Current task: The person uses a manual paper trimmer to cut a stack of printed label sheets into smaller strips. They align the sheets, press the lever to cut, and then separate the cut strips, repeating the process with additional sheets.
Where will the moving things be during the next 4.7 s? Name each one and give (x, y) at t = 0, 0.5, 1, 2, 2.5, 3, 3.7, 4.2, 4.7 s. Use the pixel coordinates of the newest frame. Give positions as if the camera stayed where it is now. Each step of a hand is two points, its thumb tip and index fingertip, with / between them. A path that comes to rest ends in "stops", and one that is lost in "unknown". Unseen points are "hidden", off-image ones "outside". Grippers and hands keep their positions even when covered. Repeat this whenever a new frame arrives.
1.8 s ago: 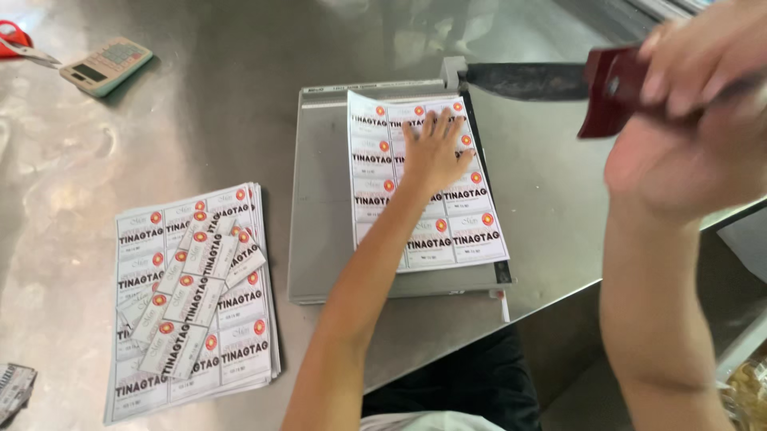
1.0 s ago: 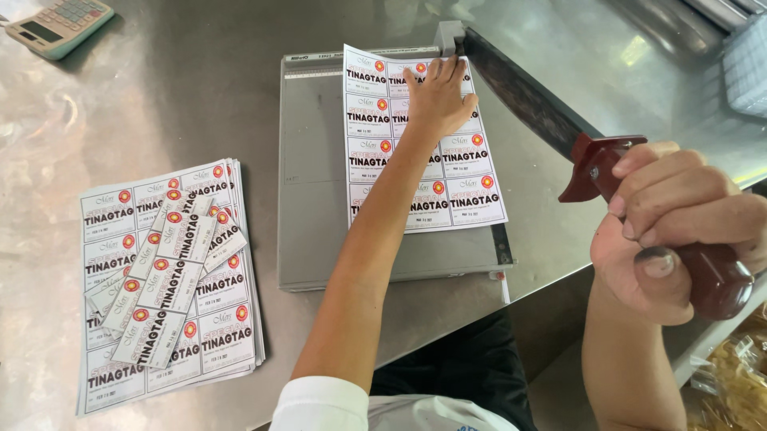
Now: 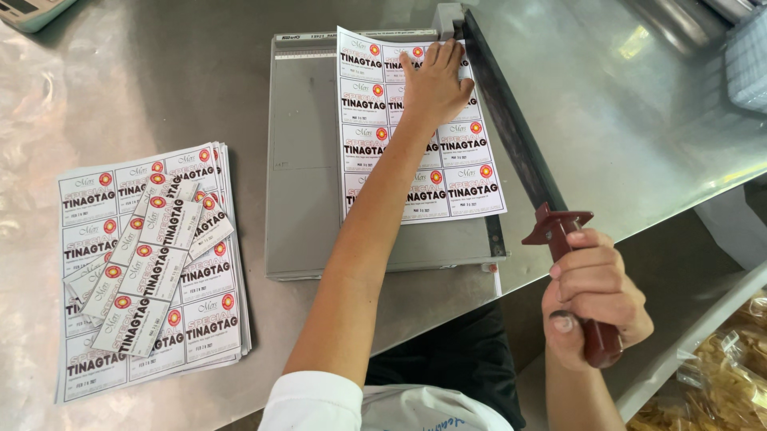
paper trimmer blade lever with red handle: (545, 201) (528, 209) (518, 214) (507, 219) (572, 178) (576, 179) (566, 178) (569, 177) (546, 192)
printed TINAGTAG label sheet: (415, 129) (413, 129) (412, 129) (414, 130) (349, 139) (389, 109) stops
left hand: (466, 82)/(457, 47) (460, 80)/(453, 50) (458, 81)/(452, 51) (454, 77)/(428, 49) (434, 119)/(427, 81) (467, 81)/(464, 52) (460, 77)/(456, 47) stops
right hand: (556, 312)/(569, 302) (531, 320)/(544, 319) (517, 321)/(528, 321) (507, 313)/(520, 309) (647, 251)/(652, 244) (620, 271)/(637, 261) (612, 273)/(627, 264) (624, 273)/(631, 259) (584, 304)/(591, 292)

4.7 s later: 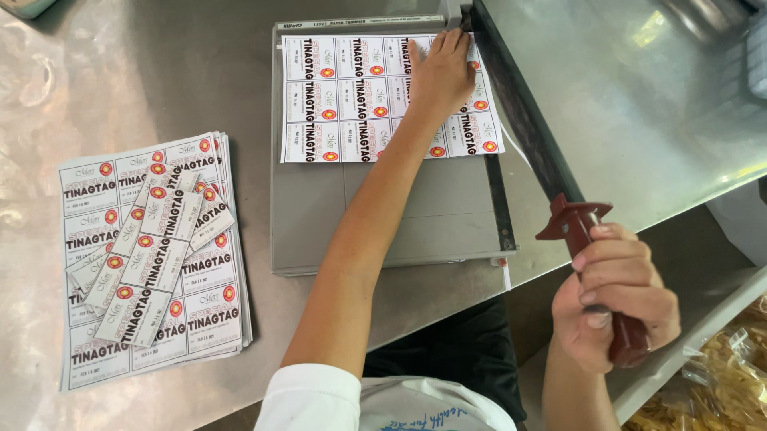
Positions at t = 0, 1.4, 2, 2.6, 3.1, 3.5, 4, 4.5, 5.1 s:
paper trimmer blade lever with red handle: (558, 189) (513, 214) (617, 167) (602, 169) (595, 167) (572, 186) (551, 200) (539, 205) (531, 204)
printed TINAGTAG label sheet: (388, 97) (384, 102) (389, 131) (425, 124) (427, 120) (427, 120) (424, 120) (423, 120) (418, 118)
left hand: (467, 66)/(464, 36) (468, 69)/(453, 34) (440, 82)/(417, 41) (478, 79)/(467, 39) (476, 73)/(465, 36) (473, 71)/(463, 34) (471, 73)/(462, 37) stops
right hand: (595, 309)/(603, 295) (513, 316)/(521, 312) (698, 246)/(698, 239) (671, 257)/(683, 251) (659, 264)/(673, 254) (619, 297)/(629, 283) (569, 314)/(570, 302) (555, 318)/(557, 310) (538, 313)/(547, 307)

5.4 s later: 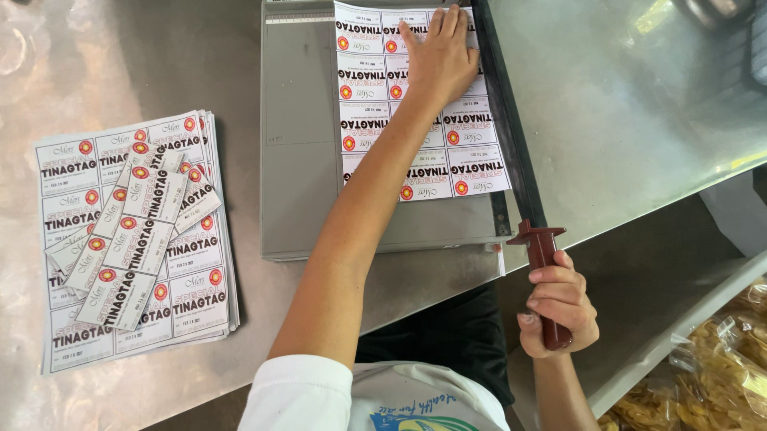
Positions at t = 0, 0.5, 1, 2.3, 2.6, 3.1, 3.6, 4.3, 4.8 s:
paper trimmer blade lever with red handle: (525, 195) (523, 196) (596, 138) (586, 166) (566, 176) (553, 183) (557, 175) (538, 179) (536, 181)
printed TINAGTAG label sheet: (417, 101) (417, 102) (379, 105) (392, 70) (390, 70) stops
left hand: (465, 49)/(458, 13) (467, 48)/(458, 12) (472, 94)/(461, 44) (480, 48)/(466, 5) (478, 48)/(465, 6) stops
right hand: (526, 306)/(536, 301) (524, 308)/(534, 305) (700, 248)/(686, 206) (636, 273)/(648, 256) (596, 298)/(607, 282) (578, 298)/(585, 284) (591, 291)/(599, 278) (559, 297)/(562, 284) (552, 297)/(557, 285)

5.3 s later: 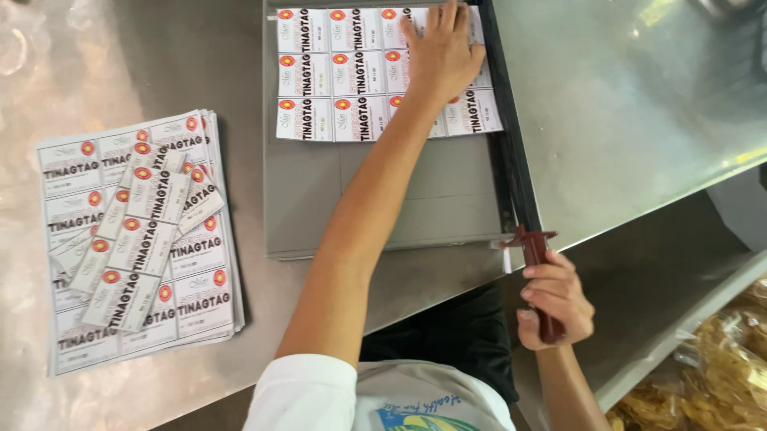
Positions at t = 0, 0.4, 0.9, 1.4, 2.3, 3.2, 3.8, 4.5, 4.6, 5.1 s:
paper trimmer blade lever with red handle: (520, 195) (590, 156) (590, 156) (593, 165) (590, 157) (585, 162) (566, 168) (548, 180) (542, 181) (530, 182)
printed TINAGTAG label sheet: (385, 72) (369, 60) (338, 72) (364, 104) (472, 107) (475, 101) (474, 100) stops
thin white paper offcuts: (523, 158) (523, 158) (557, 241) (540, 352) hidden hidden hidden hidden hidden hidden
left hand: (474, 45)/(459, 7) (466, 59)/(464, 15) (404, 104)/(374, 58) (321, 120)/(265, 55) (468, 58)/(464, 17) (470, 48)/(467, 10) (470, 47)/(466, 9) (468, 51)/(463, 15) stops
right hand: (526, 306)/(529, 293) (642, 126)/(641, 109) (548, 199)/(557, 166) (612, 289)/(646, 265) (649, 220)/(654, 218) (629, 241)/(639, 239) (602, 266)/(612, 257) (546, 284)/(557, 281) (543, 285)/(553, 282) (530, 288)/(540, 285)

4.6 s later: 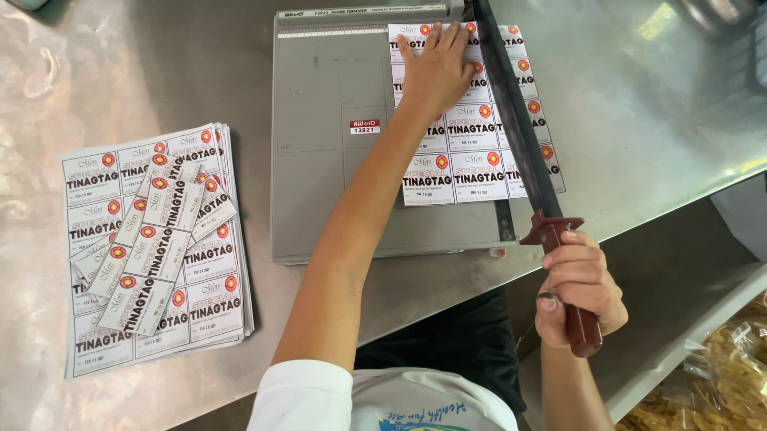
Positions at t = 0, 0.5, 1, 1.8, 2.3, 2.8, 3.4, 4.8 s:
paper trimmer blade lever with red handle: (537, 192) (528, 193) (521, 194) (659, 113) (596, 155) (573, 158) (554, 170) (522, 197)
printed TINAGTAG label sheet: (471, 113) (469, 112) (445, 112) (460, 113) (498, 105) (501, 104) (498, 104) (469, 107)
left hand: (467, 66)/(462, 30) (466, 65)/(461, 32) (464, 64)/(460, 31) (431, 78)/(422, 39) (468, 72)/(453, 24) (470, 71)/(453, 24) (468, 71)/(452, 25) (485, 106)/(453, 36)
right hand: (544, 291)/(554, 288) (532, 294)/(542, 292) (524, 297)/(535, 297) (730, 225)/(711, 202) (696, 237)/(674, 216) (659, 265)/(652, 236) (598, 297)/(599, 275) (524, 303)/(532, 295)

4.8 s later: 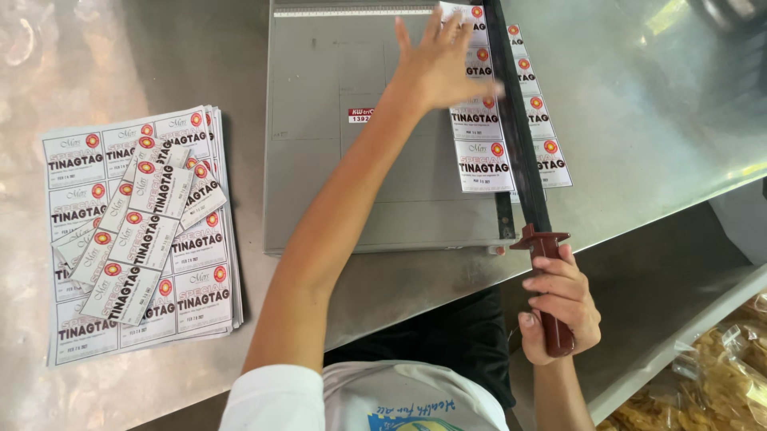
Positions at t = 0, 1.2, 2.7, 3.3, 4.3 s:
paper trimmer blade lever with red handle: (529, 198) (560, 209) stops
printed TINAGTAG label sheet: (477, 98) (448, 98) outside (489, 43) (359, 136)
left hand: (494, 98)/(463, 21) (463, 109)/(429, 27) (459, 113)/(473, 16) (438, 106)/(452, 98) (374, 140)/(357, 129)
right hand: (526, 306)/(535, 298) (573, 144)/(588, 122) (546, 18)/outside outside (466, 120)/(461, 114)

